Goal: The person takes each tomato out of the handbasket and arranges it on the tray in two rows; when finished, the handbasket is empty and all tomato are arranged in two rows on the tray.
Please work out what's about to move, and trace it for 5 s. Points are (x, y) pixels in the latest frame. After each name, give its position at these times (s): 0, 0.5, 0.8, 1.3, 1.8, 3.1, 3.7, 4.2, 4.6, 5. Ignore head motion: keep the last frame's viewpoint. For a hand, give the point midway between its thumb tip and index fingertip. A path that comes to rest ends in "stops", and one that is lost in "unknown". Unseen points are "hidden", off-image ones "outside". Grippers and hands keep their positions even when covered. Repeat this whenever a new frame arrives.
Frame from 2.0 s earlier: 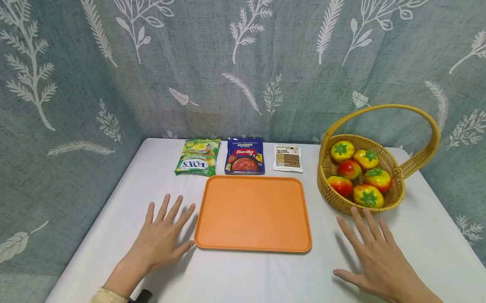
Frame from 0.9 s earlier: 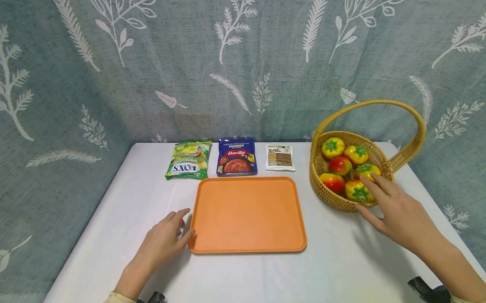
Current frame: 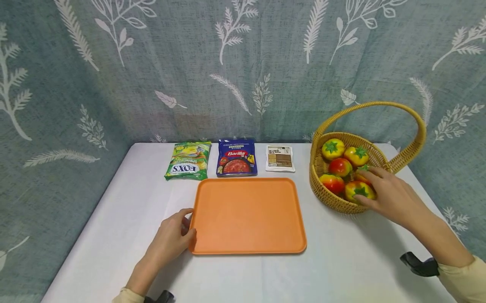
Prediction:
yellow-red tomato: (359, 192) (359, 191) (355, 191) (357, 190) (362, 184) (323, 194) (295, 192) (284, 187) (281, 187) (279, 187)
right hand: (349, 186) (342, 192) (342, 193) (343, 190) (349, 183) (311, 194) (284, 192) (274, 186) (270, 184) (268, 183)

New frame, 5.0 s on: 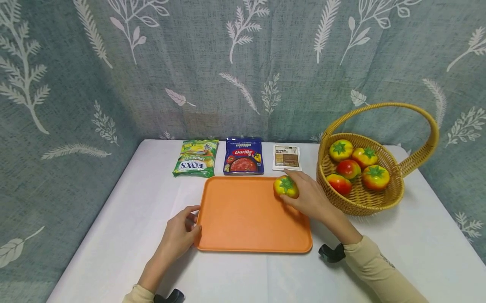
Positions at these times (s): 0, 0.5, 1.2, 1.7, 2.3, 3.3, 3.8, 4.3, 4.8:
yellow-red tomato: (339, 185) (339, 185) (339, 185) (339, 185) (339, 185) (341, 183) (342, 180) (345, 176) (343, 174)
right hand: (275, 182) (280, 183) (302, 174) (319, 173) (336, 176) (332, 181) (331, 179) (335, 176) (332, 174)

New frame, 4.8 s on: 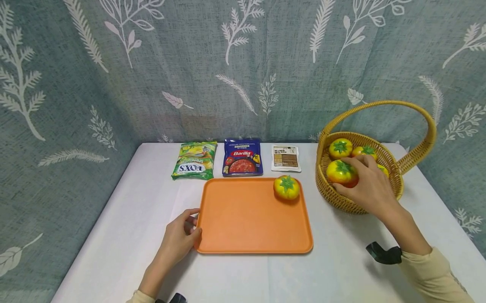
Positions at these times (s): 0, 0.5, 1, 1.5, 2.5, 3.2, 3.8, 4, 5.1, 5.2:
yellow-red tomato: (342, 173) (332, 172) (318, 175) (301, 175) (267, 180) (250, 185) (244, 188) (245, 188) (252, 191) (252, 190)
right hand: (331, 173) (322, 172) (308, 176) (291, 176) (258, 181) (240, 186) stops

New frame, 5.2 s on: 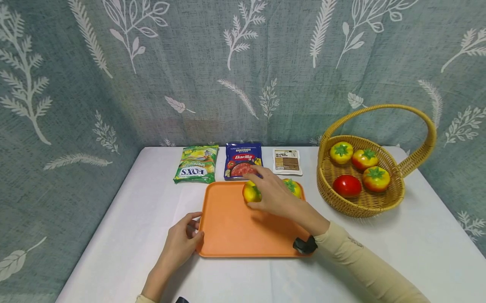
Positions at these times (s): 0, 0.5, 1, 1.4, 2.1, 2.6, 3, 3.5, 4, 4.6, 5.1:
right hand: (238, 189) (245, 191) (258, 191) (266, 190) (291, 189) (305, 187) (312, 186) (325, 185) (339, 182) (352, 176) (360, 176)

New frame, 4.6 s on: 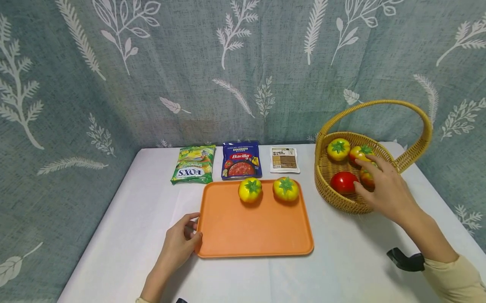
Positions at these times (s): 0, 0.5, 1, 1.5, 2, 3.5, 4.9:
yellow-red tomato: (371, 176) (371, 176) (372, 174) (371, 174) (370, 175) (356, 168) (312, 184)
right hand: (348, 173) (356, 173) (360, 172) (361, 171) (357, 175) (344, 169) (301, 185)

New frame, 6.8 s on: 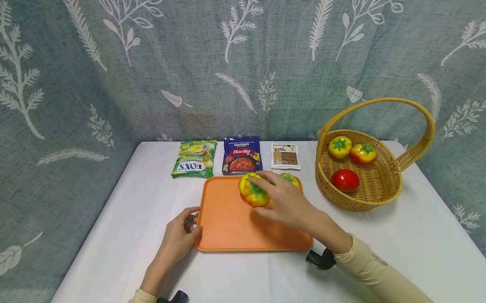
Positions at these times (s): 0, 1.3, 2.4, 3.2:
yellow-red tomato: (257, 192) (224, 192) (216, 187) (217, 186)
right hand: (245, 194) (211, 193) (203, 189) (204, 187)

